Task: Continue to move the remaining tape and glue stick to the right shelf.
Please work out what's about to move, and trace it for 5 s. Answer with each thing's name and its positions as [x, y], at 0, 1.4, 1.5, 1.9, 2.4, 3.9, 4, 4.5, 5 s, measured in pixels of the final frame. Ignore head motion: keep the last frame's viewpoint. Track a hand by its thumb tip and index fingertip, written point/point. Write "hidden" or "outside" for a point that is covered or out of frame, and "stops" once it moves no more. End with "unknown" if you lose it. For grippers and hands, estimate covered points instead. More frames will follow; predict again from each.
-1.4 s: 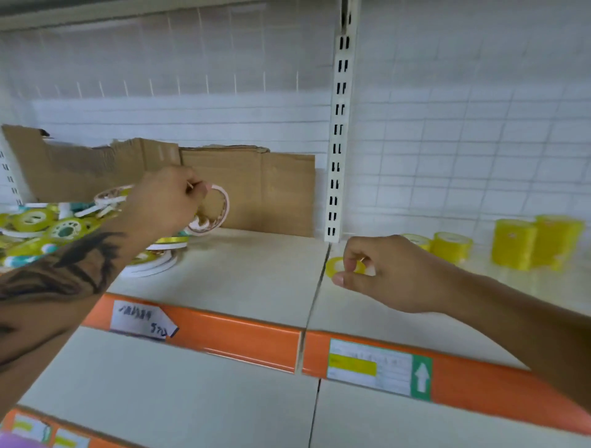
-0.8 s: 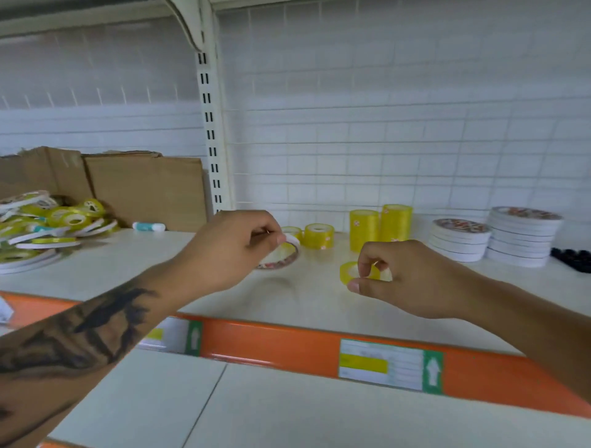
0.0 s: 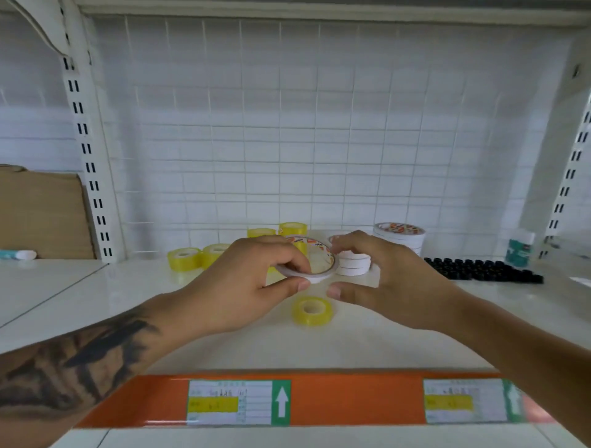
white tape roll with printed core: [307, 258] [401, 225] stops
yellow tape roll: [312, 311] [312, 304] [308, 297] [287, 264] [267, 211] hidden [262, 227] stops
green and white glue stick: [16, 255] [16, 255] [16, 255] [16, 255] [16, 255] [16, 255] [16, 255] [16, 255] outside
left hand: [307, 281]/[307, 276] [322, 320]/[332, 279] [319, 314]/[328, 271] [286, 280]/[290, 237] [230, 287]/[233, 263] [205, 294]/[206, 283] [162, 293]/[168, 282] outside outside
right hand: [330, 293]/[330, 254] [402, 231]/[415, 216] [389, 227]/[400, 209] [294, 276]/[292, 258] [269, 220]/[272, 214] [227, 275]/[222, 244] [207, 283]/[207, 251] [6, 284]/[17, 261] outside

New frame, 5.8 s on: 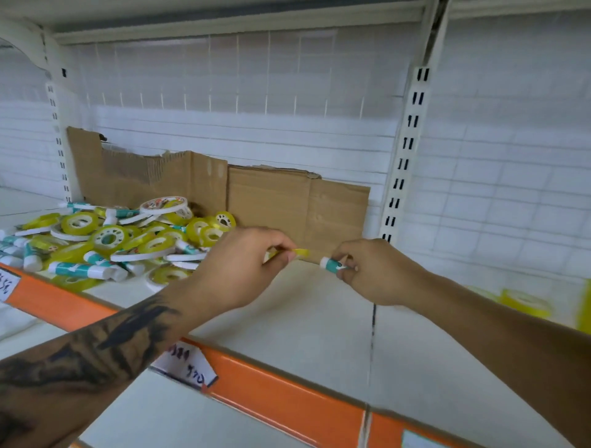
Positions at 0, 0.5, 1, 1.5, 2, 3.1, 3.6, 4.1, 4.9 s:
small yellow tape roll with white core: [290, 252] [572, 336] outside outside [499, 279] [494, 294] stops
green and white glue stick: [333, 266] outside outside outside outside outside outside outside outside
left hand: [292, 249]/[295, 251] [585, 341]/[586, 335] outside outside [516, 298]/[494, 252] [537, 300]/[512, 262] outside outside outside
right hand: [338, 268]/[330, 261] outside outside outside outside outside outside outside outside

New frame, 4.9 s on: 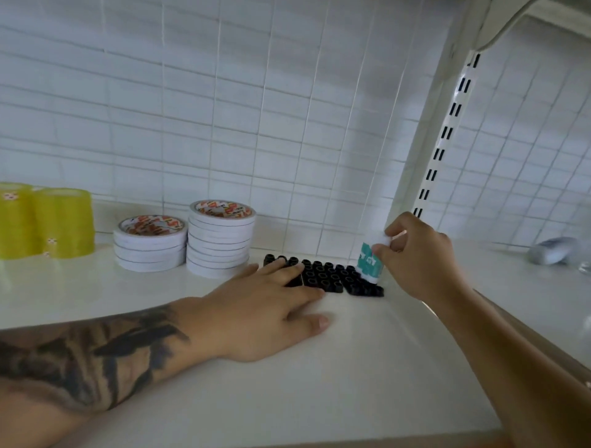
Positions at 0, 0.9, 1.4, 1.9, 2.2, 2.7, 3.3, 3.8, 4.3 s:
left hand: [326, 319]/[327, 285] [331, 323]/[321, 298] [282, 340]/[281, 292] unknown
right hand: [376, 244]/[386, 238] [377, 252]/[385, 246] [353, 258]/[356, 230] outside outside unknown

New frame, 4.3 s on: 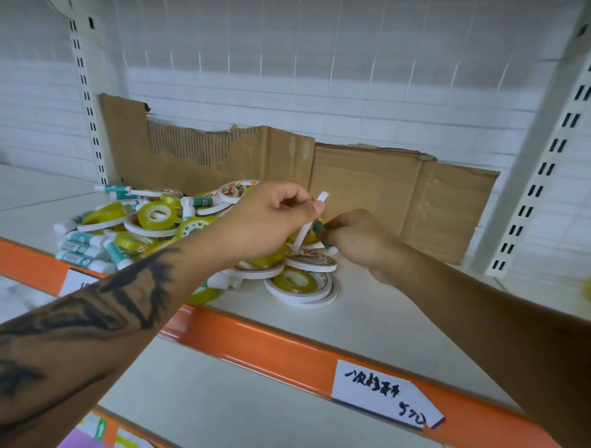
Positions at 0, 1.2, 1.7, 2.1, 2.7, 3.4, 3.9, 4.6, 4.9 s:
white tape roll with printed core: [309, 223] outside outside outside outside outside stops
green and white glue stick: [321, 233] hidden outside outside outside hidden hidden outside outside
left hand: [320, 204]/[315, 217] outside outside outside outside outside outside outside outside
right hand: [316, 235]/[317, 243] outside outside outside outside outside outside outside outside

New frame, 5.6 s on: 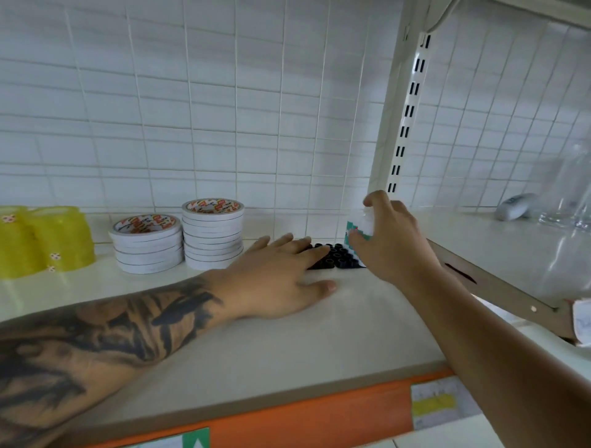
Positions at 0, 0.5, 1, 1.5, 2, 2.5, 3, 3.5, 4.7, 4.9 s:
yellow tape roll with spoked white core: hidden hidden hidden hidden hidden outside outside outside [0, 323] [11, 321]
left hand: [335, 282]/[329, 242] [42, 330]/[79, 267] unknown
right hand: [353, 232]/[365, 206] [168, 317]/[168, 274] outside unknown

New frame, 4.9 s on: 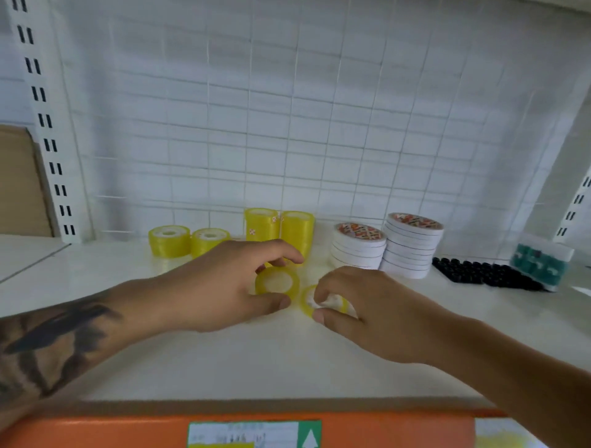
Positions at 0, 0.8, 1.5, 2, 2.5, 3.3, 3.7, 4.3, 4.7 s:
yellow tape roll: [277, 284] [297, 275] [296, 205] [295, 210] stops
yellow tape roll with spoked white core: [323, 301] [320, 301] [320, 301] [320, 301] [320, 301] [271, 299] [215, 235] stops
left hand: [292, 301]/[305, 256] [308, 290]/[321, 224] [263, 309]/[260, 275] [265, 309]/[260, 277] [267, 311]/[259, 280] [264, 318]/[262, 297] [222, 250]/[206, 244] [217, 242]/[207, 238] [208, 221]/[195, 209]
right hand: [313, 312]/[316, 300] [313, 291]/[309, 270] [295, 212]/[301, 205] [294, 215]/[299, 210] [289, 275]/[295, 256] [271, 324]/[276, 275] [236, 313]/[237, 252] [230, 345]/[220, 290] [230, 342]/[220, 289]

